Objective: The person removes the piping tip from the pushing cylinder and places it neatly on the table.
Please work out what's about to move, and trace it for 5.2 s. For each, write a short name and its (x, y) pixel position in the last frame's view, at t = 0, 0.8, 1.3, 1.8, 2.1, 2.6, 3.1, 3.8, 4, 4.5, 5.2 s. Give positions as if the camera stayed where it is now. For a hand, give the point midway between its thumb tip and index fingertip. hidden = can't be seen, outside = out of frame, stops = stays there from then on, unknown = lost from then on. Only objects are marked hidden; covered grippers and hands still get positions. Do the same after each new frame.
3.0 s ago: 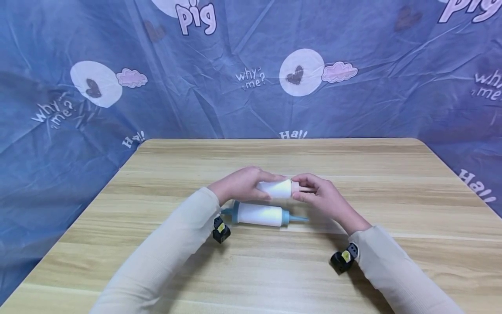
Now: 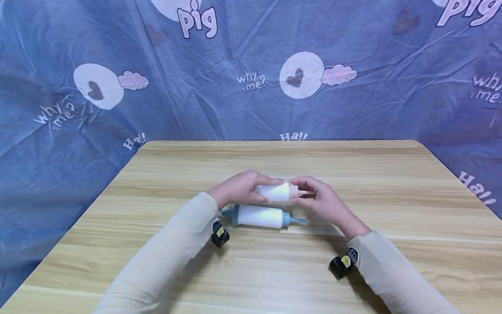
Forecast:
white piping cylinder with pink plunger: (267, 192) (266, 192) (266, 192) (265, 192) (263, 193) (262, 194) (259, 194) stops
left hand: (282, 193) (282, 193) (282, 193) (280, 193) (279, 194) (277, 195) (274, 195) (274, 195) (278, 190) (294, 186) (297, 187)

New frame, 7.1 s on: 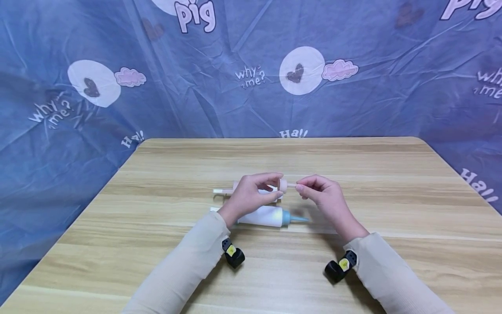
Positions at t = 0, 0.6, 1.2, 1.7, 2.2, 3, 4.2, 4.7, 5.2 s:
pink screw ring: (282, 185) (286, 188) (287, 188) (286, 187) (287, 187) (291, 188) (326, 186) (335, 189) (337, 195)
pink piping tip: (292, 186) (286, 188) (282, 188) (280, 188) (281, 189) (285, 189) (302, 186) (309, 187) (319, 191)
left hand: (288, 186) (290, 188) (292, 188) (291, 187) (292, 188) (295, 189) (310, 186) (317, 188) (328, 192)
right hand: (303, 186) (300, 187) (298, 189) (300, 186) (296, 186) (297, 189) (332, 184) (338, 187) (341, 192)

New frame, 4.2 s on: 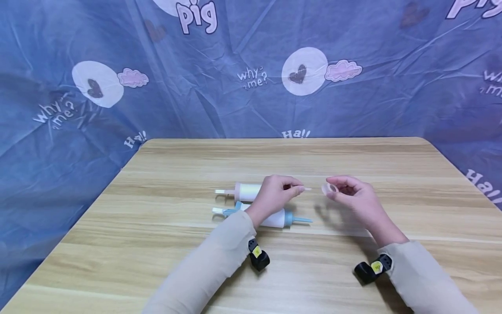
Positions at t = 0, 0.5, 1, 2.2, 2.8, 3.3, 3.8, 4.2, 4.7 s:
pink screw ring: (327, 189) (336, 192) (339, 199) stops
pink piping tip: (303, 188) (309, 189) (320, 194) (326, 198) (322, 194) (321, 189) (316, 194) (315, 192) (315, 187)
left hand: (310, 189) (318, 190) (329, 195) (329, 201) (324, 192) (309, 195) (292, 215) (290, 219) (291, 221)
right hand: (334, 187) (340, 190) (343, 195) (343, 196) (346, 190) (338, 185) (327, 185) (324, 187) (323, 188)

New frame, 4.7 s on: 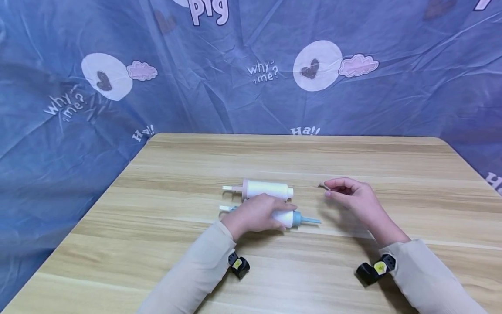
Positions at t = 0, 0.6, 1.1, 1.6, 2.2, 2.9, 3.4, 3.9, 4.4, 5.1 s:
white piping cylinder with blue plunger: (268, 216) (268, 212) (272, 206) (275, 204) (273, 206) (274, 207) (276, 206) (276, 205) (276, 207) (273, 211)
blue piping tip with screw ring: (304, 219) (304, 212) (306, 204) (311, 203) (310, 205) (311, 207) (313, 206) (312, 206) (312, 207) (310, 211)
left hand: (297, 221) (297, 214) (300, 207) (303, 205) (302, 207) (302, 209) (304, 208) (302, 207) (302, 208) (300, 212)
right hand: (332, 189) (322, 196) (310, 200) (308, 201) (304, 206) (306, 208) (310, 205) (311, 205) (309, 208) (307, 213)

